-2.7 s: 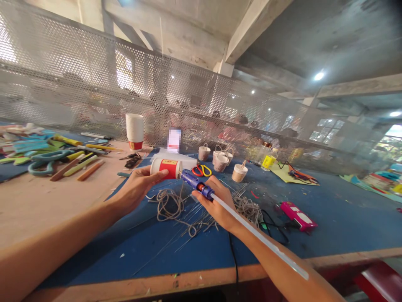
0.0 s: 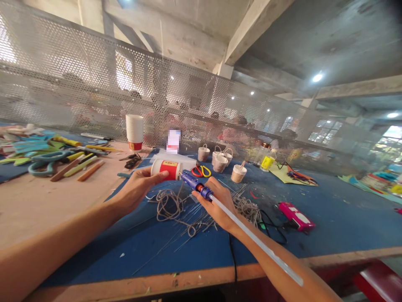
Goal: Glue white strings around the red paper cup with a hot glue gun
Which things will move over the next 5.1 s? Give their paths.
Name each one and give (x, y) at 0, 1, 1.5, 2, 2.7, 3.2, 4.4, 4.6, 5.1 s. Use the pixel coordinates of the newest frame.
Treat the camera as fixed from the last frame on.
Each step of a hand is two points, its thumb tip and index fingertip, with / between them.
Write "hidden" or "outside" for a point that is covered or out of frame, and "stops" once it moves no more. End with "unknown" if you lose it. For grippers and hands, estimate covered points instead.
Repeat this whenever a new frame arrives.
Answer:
red and white paper cup: (167, 169) (168, 171) (169, 172) (167, 171) (165, 171) (167, 171) (173, 176) stops
blue hot glue gun: (198, 185) (200, 184) (202, 181) (215, 172) (216, 183) (213, 189) hidden hidden hidden
left hand: (169, 173)/(173, 171) (171, 176)/(175, 172) (171, 177)/(176, 172) (170, 174)/(174, 173) (168, 173)/(171, 173) (169, 174)/(172, 173) (176, 180)/(180, 178) stops
right hand: (195, 192)/(203, 195) (197, 190)/(205, 194) (199, 187)/(204, 190) (211, 181)/(214, 184) (210, 185)/(212, 193) (210, 189)/(221, 194) (194, 180)/(197, 183) (192, 184)/(195, 181) (194, 181)/(195, 183)

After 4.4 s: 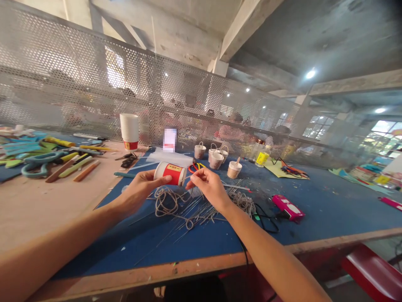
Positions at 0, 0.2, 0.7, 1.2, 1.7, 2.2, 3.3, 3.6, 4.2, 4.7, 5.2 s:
red and white paper cup: (170, 174) (169, 174) (170, 175) (172, 181) stops
left hand: (173, 177)/(177, 175) (172, 176)/(176, 173) (173, 178)/(177, 174) (175, 183)/(178, 182) stops

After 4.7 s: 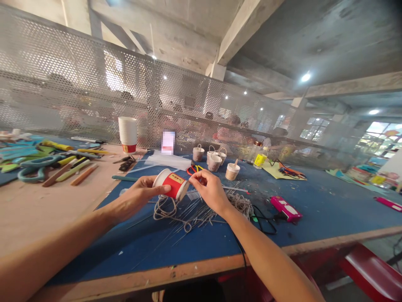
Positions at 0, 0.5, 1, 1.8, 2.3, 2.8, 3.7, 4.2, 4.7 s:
red and white paper cup: (171, 185) (171, 184) (171, 184) (170, 183) (169, 180) (170, 179) (165, 176) (161, 170) (160, 170)
blue hot glue gun: hidden hidden hidden hidden hidden hidden hidden (202, 189) (210, 189)
left hand: (172, 186)/(177, 186) (173, 186)/(178, 184) (170, 184)/(175, 184) (169, 183)/(175, 182) (169, 180)/(174, 178) (168, 181)/(174, 180) (168, 176)/(169, 176) (163, 171)/(164, 170) (162, 172)/(162, 170)
right hand: (191, 178)/(191, 182) (191, 179)/(191, 182) (189, 181)/(191, 183) (188, 180)/(190, 184) (185, 181)/(189, 185) (184, 182)/(188, 183) (186, 184)/(183, 183) (202, 171)/(201, 173) (205, 191)/(215, 195)

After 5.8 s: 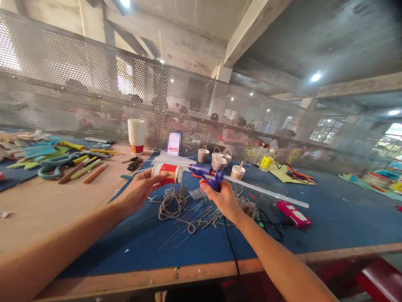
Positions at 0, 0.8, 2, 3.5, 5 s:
blue hot glue gun: (207, 175) (199, 187) (196, 189) (198, 187) (202, 183)
right hand: (201, 183)/(201, 185) (194, 195)/(200, 197) (193, 197)/(200, 195) (194, 194)/(203, 194) (198, 190)/(205, 193)

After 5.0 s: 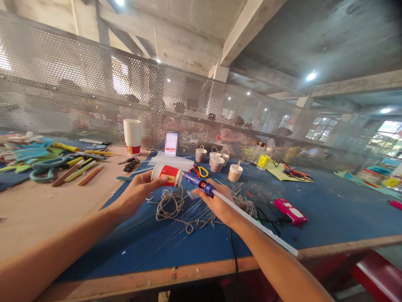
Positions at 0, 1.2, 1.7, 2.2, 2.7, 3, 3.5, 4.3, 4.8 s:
blue hot glue gun: (200, 183) (200, 183) (214, 174) (206, 180) (207, 183) (206, 187) (197, 189) stops
left hand: (169, 177)/(172, 176) (169, 177)/(172, 176) (166, 173)/(166, 174) (164, 173)/(164, 171) (165, 173)/(165, 171) (164, 173)/(165, 172) (165, 174)/(166, 173) (171, 178)/(173, 177) (174, 184)/(177, 182)
right hand: (196, 190)/(203, 193) (196, 191)/(201, 192) (209, 179)/(212, 184) (204, 184)/(206, 190) (206, 185)/(214, 194) (207, 186)/(214, 193) (207, 185)/(213, 188) (183, 184)/(185, 187) (187, 179)/(188, 183)

